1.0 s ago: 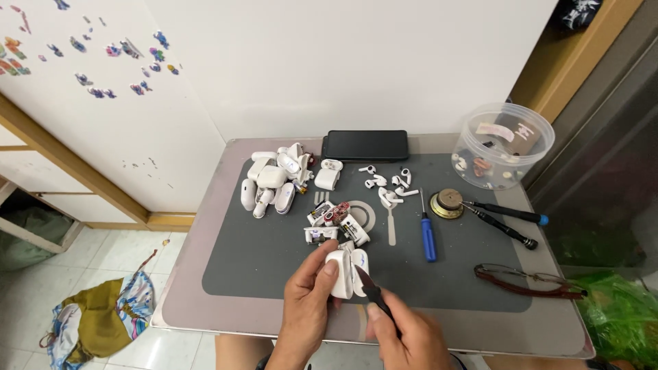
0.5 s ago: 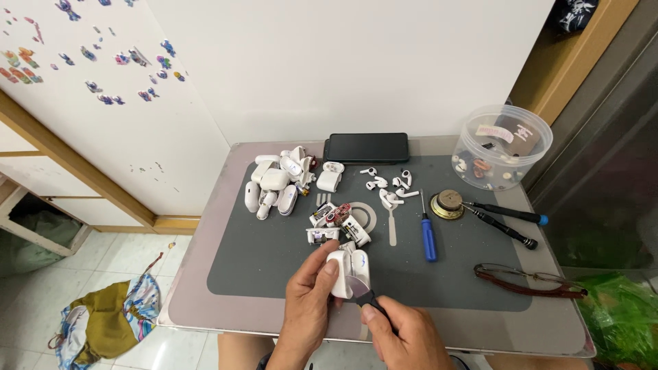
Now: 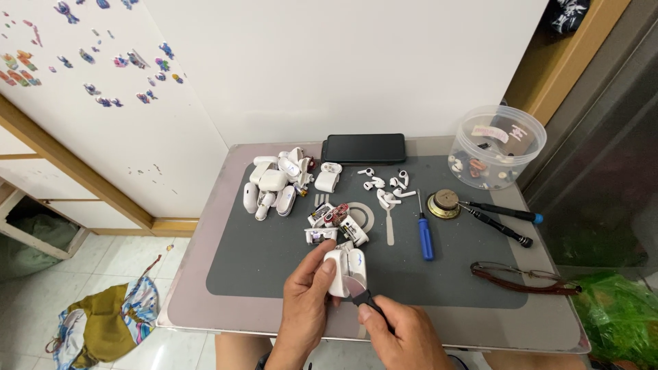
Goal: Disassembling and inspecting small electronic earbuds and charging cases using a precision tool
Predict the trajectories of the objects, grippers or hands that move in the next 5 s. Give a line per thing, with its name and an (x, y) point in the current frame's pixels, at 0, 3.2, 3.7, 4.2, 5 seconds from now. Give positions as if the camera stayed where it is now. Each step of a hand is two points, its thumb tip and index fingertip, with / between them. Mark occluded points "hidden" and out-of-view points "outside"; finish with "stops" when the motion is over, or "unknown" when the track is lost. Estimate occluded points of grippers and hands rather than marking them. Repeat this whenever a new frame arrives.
black-handled pry knife: (366, 300) (447, 276) (445, 276) (439, 273) (386, 267)
white charging case body: (337, 272) (358, 275) stops
white charging case lid: (357, 267) (370, 277) stops
right hand: (365, 310)/(389, 331) (436, 287)/(423, 285) (434, 285)/(423, 288) (434, 279)/(417, 284) (360, 280)/(368, 265)

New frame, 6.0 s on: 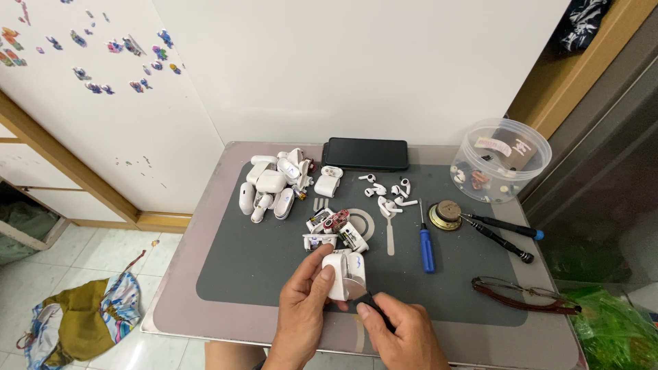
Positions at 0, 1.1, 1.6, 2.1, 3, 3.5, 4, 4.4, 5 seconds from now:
black-handled pry knife: (369, 303) (388, 286) (405, 280) (406, 280) (408, 291) (416, 294) (412, 295) (413, 294) (409, 290)
white charging case body: (335, 276) (330, 276) (257, 254) (278, 172) (313, 201) stops
charging case inner electronics module: hidden (353, 272) (353, 272) (353, 272) (368, 288) (368, 292) (369, 295) (369, 290) (318, 279)
white charging case lid: (356, 271) (366, 275) (366, 275) (366, 275) (387, 283) (384, 302) (384, 305) (385, 300) (379, 294)
left hand: (330, 269)/(333, 247) (320, 268)/(323, 249) (274, 249)/(266, 236) (273, 159)/(274, 153) (377, 305)/(365, 268) (362, 297)/(366, 269) (358, 294)/(361, 271) (358, 286)/(361, 267) (309, 282)/(311, 269)
right hand: (361, 306)/(384, 333) (377, 289)/(398, 313) (396, 287)/(388, 281) (398, 287)/(389, 279) (384, 297)/(387, 280) (395, 302)/(392, 271) (391, 300)/(386, 290) (390, 298)/(386, 283) (382, 296)/(391, 271)

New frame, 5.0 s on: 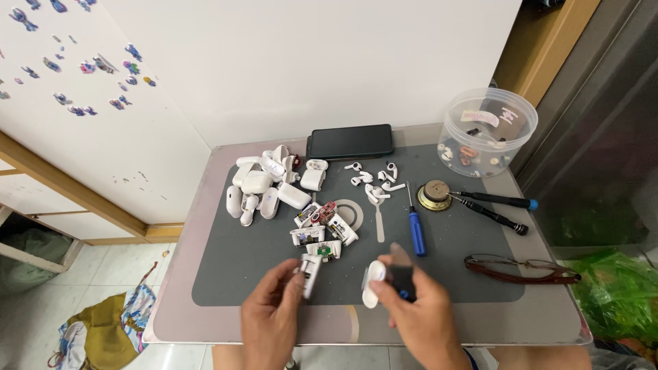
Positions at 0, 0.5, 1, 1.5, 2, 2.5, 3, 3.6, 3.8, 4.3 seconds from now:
black-handled pry knife: (402, 276) (415, 271) (377, 297) (370, 295) (364, 296) (351, 286) (366, 287) (358, 314) (363, 305) (387, 261)
charging case inner electronics module: (308, 275) (295, 279) stops
white charging case lid: (372, 284) (380, 282) (339, 270) (340, 270) (341, 267) (331, 272) (343, 268) (336, 267) (341, 260) (361, 261)
left hand: (300, 279)/(302, 266) (391, 296)/(384, 262) (334, 258)/(344, 239) (336, 259)/(344, 243) (341, 266)/(349, 248) (327, 265)/(332, 247) (340, 265)/(349, 245) (324, 244)/(343, 245) (337, 251)/(343, 236) (340, 255)/(344, 230)
right hand: (374, 286)/(383, 259) (391, 276)/(389, 275) (367, 300)/(394, 319) (362, 297)/(381, 313) (357, 295)/(367, 305) (346, 292)/(352, 290) (358, 289)/(373, 306) (344, 283)/(336, 306) (346, 280)/(352, 308) (372, 260)/(373, 280)

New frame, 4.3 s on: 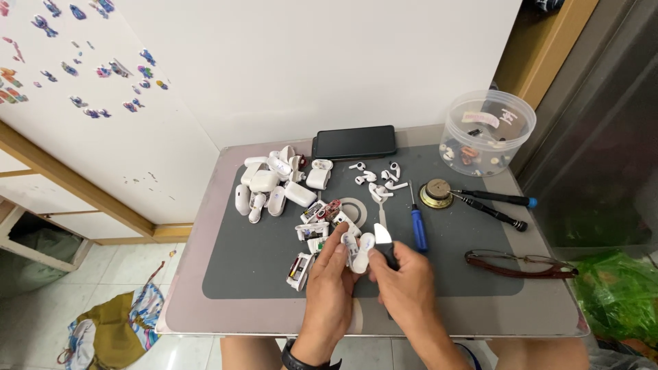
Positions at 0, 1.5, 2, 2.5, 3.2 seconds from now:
black-handled pry knife: (387, 253) (450, 270) (433, 262) (418, 260) (414, 255)
charging case inner electronics module: (299, 270) (299, 270) (299, 270) (299, 270) (368, 227)
white charging case lid: (362, 253) (387, 253) hidden hidden hidden
left hand: (342, 247)/(346, 224) (358, 262)/(359, 267) (267, 161)/(275, 169) (301, 261)/(285, 240) (359, 236)/(368, 227)
right hand: (373, 252)/(374, 271) (428, 257)/(419, 251) (411, 254)/(401, 251) (398, 260)/(400, 234) (406, 270)/(416, 227)

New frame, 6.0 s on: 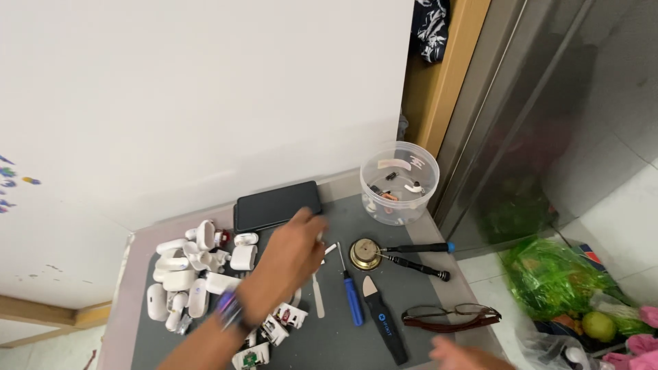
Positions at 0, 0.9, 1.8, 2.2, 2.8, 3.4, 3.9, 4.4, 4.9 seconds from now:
black-handled pry knife: (382, 319) (391, 324) (364, 361) (366, 361) (371, 360) (353, 355) (354, 356) (350, 353) (355, 347)
white earbud: (319, 236) (318, 352) (333, 341) (334, 339) stops
left hand: (314, 247)/(325, 237) (314, 361)/(317, 351) (325, 347)/(331, 344) (327, 338)/(335, 322) (332, 337)/(335, 321) (333, 336)/(334, 324) (334, 329)/(336, 324) stops
right hand: (465, 350)/(454, 335) (410, 343)/(399, 318) outside/(375, 353) outside/(371, 353) outside/(372, 350) outside/(354, 333) outside/(355, 335) outside/(351, 335) outside/(349, 335)

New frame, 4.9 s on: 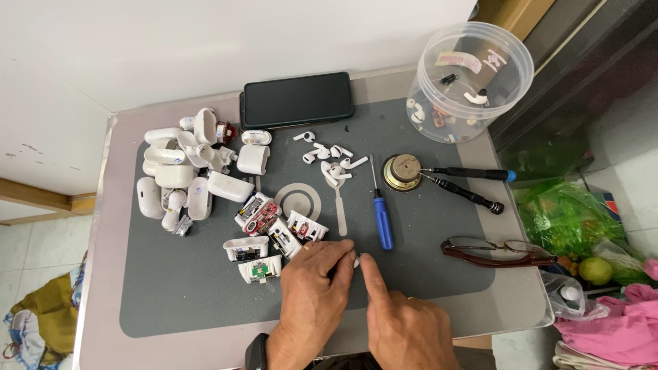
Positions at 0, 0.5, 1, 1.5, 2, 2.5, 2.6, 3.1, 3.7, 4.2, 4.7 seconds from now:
black-handled pry knife: (372, 271) (378, 266) (410, 273) (418, 280) (380, 243) (401, 269) (399, 280) (412, 268) (369, 310) (373, 311) (407, 295)
white earbud: (357, 261) (350, 258) (346, 251) (344, 253) (340, 255) (340, 245) (333, 231) (332, 227) (354, 126) (366, 115) (366, 115)
blue screwdriver: (382, 220) (382, 220) (382, 220) (382, 220) (385, 216) (407, 245) (406, 247) (416, 238) (418, 249) stops
left hand: (351, 252)/(354, 246) (339, 254)/(343, 242) (334, 251)/(339, 238) (330, 250)/(334, 242) (323, 250)/(329, 242) (322, 243)/(326, 231) (314, 231)/(318, 221) (315, 221)/(323, 216) (345, 133)/(355, 126) (339, 150)/(331, 157) (353, 179)/(342, 190)
right hand: (376, 297)/(367, 258) (377, 285)/(380, 244) (396, 289)/(402, 286) (404, 292)/(404, 285) (387, 256)/(387, 230) (412, 277)/(412, 241) (416, 283)/(411, 253) (419, 271)/(418, 243) (364, 304)/(361, 297) (371, 300)/(366, 299) (392, 286)/(388, 284)

